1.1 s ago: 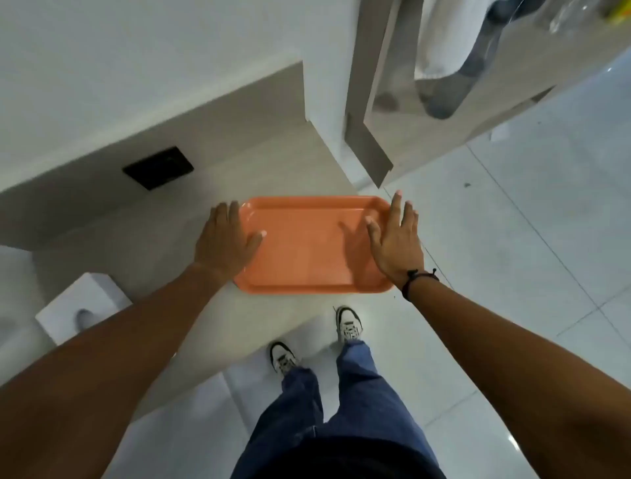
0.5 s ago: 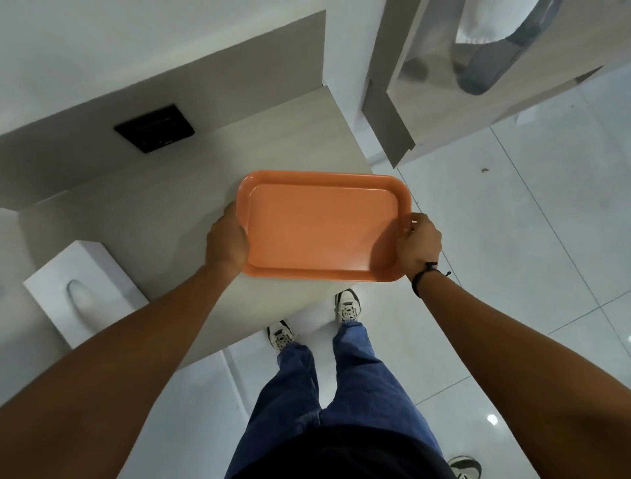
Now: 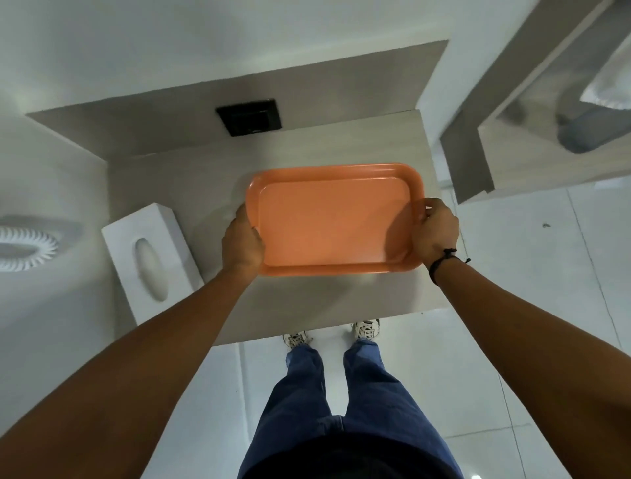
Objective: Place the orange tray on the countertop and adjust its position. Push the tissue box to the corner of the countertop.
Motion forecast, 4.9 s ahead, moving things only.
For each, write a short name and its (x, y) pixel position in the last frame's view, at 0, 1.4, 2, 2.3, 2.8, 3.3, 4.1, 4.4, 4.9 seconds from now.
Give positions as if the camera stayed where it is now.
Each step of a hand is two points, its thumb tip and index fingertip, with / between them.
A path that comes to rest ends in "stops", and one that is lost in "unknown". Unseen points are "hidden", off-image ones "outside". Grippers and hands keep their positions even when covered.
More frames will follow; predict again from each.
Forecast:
orange plastic tray: (335, 219) (311, 209) (301, 182) (297, 174) (299, 176) (298, 176) (285, 177) stops
white tissue box: (151, 267) (151, 267) (151, 267) (151, 267) (151, 267) (151, 267) (151, 267) (141, 270) (132, 253)
left hand: (254, 225)/(250, 207) (283, 272)/(257, 242) (280, 248)/(249, 218) (278, 239)/(245, 209) (277, 239)/(245, 209) (239, 224)/(212, 211) (209, 234)/(165, 214) (201, 278)/(138, 269) (186, 271)/(137, 248)
right hand: (429, 210)/(423, 204) (351, 265)/(359, 231) (333, 236)/(353, 201) (331, 226)/(349, 191) (332, 223)/(351, 188) (388, 185)/(389, 182) (281, 228)/(280, 190) (238, 292)/(238, 252) (240, 292)/(237, 251)

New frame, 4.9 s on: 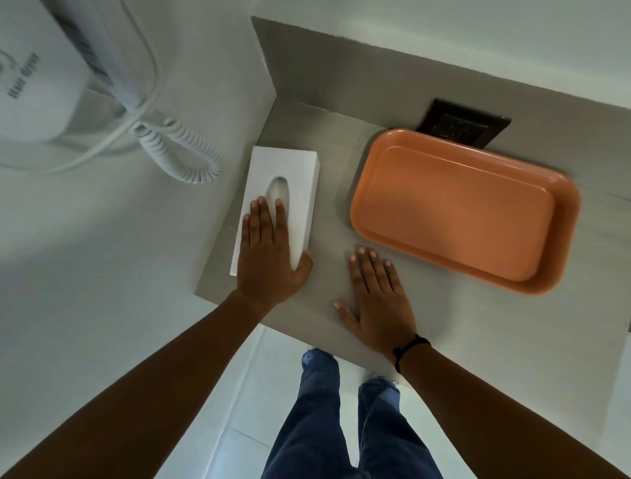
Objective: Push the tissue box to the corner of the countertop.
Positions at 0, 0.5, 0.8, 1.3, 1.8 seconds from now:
white tissue box: (276, 210) (284, 163) (283, 163) (280, 161) (278, 145)
left hand: (305, 249)/(273, 202) (303, 205)/(287, 155) (297, 217)/(265, 170) (283, 234)/(257, 205) (280, 215)/(254, 187)
right hand: (340, 297)/(358, 254) (340, 298)/(358, 254) (320, 264)/(341, 233) (301, 175)/(308, 183) (296, 158)/(303, 169)

